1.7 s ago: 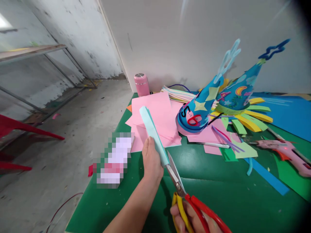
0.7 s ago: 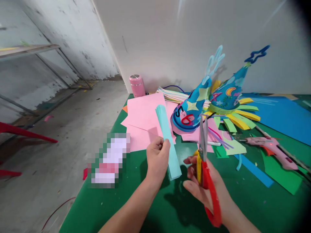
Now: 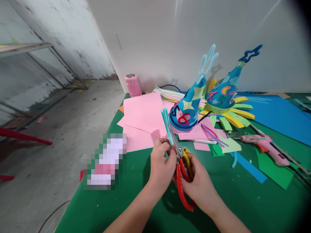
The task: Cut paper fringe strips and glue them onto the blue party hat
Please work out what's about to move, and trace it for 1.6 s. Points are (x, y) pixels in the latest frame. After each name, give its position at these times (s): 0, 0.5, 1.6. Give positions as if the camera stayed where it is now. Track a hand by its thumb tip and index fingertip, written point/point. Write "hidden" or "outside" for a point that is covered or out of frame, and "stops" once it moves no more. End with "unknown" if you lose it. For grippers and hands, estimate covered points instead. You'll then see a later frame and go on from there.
scissors with red and yellow handles: (180, 161) (184, 162) (193, 166)
folded light blue paper: (170, 137) (167, 150) (167, 146)
left hand: (173, 147)/(173, 159) (174, 146)/(173, 144) (170, 148)/(172, 145)
right hand: (175, 176)/(179, 159) (177, 180)/(180, 162) (183, 167)/(191, 161)

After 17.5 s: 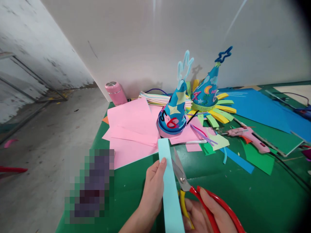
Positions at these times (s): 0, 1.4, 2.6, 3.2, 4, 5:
scissors with red and yellow handles: (189, 188) (183, 184) (175, 180) (174, 179) (177, 178) (179, 176)
folded light blue paper: (170, 186) (167, 190) (162, 189) (162, 189) (163, 189) (164, 193)
left hand: (166, 159)/(168, 172) (164, 156)/(164, 168) (159, 152)/(162, 157) (160, 154)/(161, 161) (160, 154)/(162, 165) (151, 150)/(156, 150)
right hand: (199, 185)/(185, 212) (189, 180)/(181, 209) (182, 176)/(166, 192) (182, 174)/(167, 197) (182, 177)/(174, 196) (167, 193)/(172, 183)

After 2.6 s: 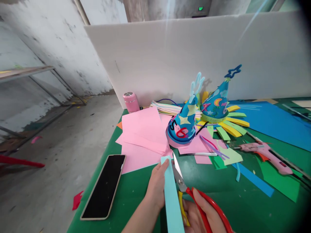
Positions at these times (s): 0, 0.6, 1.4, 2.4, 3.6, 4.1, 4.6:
scissors with red and yellow handles: (185, 190) (184, 189) (187, 188) (188, 187) (162, 140) (148, 133) (193, 159)
folded light blue paper: (172, 197) (171, 198) (172, 197) (173, 202) (177, 192) (178, 195) (183, 198)
single light blue paper strip: hidden hidden hidden hidden (156, 146) (142, 136) (149, 142)
left hand: (169, 160)/(172, 165) (170, 161)/(171, 169) (170, 161)/(172, 173) (162, 156)/(166, 158) (166, 163)/(167, 163) (167, 163)/(168, 166) (176, 167)/(183, 170)
right hand: (192, 186)/(175, 201) (191, 185)/(176, 206) (192, 189)/(183, 207) (176, 203)/(181, 193) (162, 150)/(161, 136) (149, 133)/(148, 129) (184, 166)/(186, 160)

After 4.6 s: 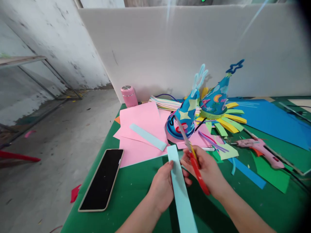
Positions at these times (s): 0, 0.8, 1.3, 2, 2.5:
scissors with red and yellow handles: (191, 153) (206, 182) (202, 182) (202, 179) (201, 174)
folded light blue paper: (181, 191) (178, 174) (177, 174) (175, 175) (173, 169)
left hand: (174, 162)/(181, 164) (164, 146)/(171, 146) (164, 145)/(171, 146) (164, 149)/(170, 147) (166, 149)/(172, 149)
right hand: (182, 160)/(184, 155) (198, 195)/(196, 191) (194, 198)/(195, 193) (192, 191)/(195, 183) (190, 186)/(192, 177)

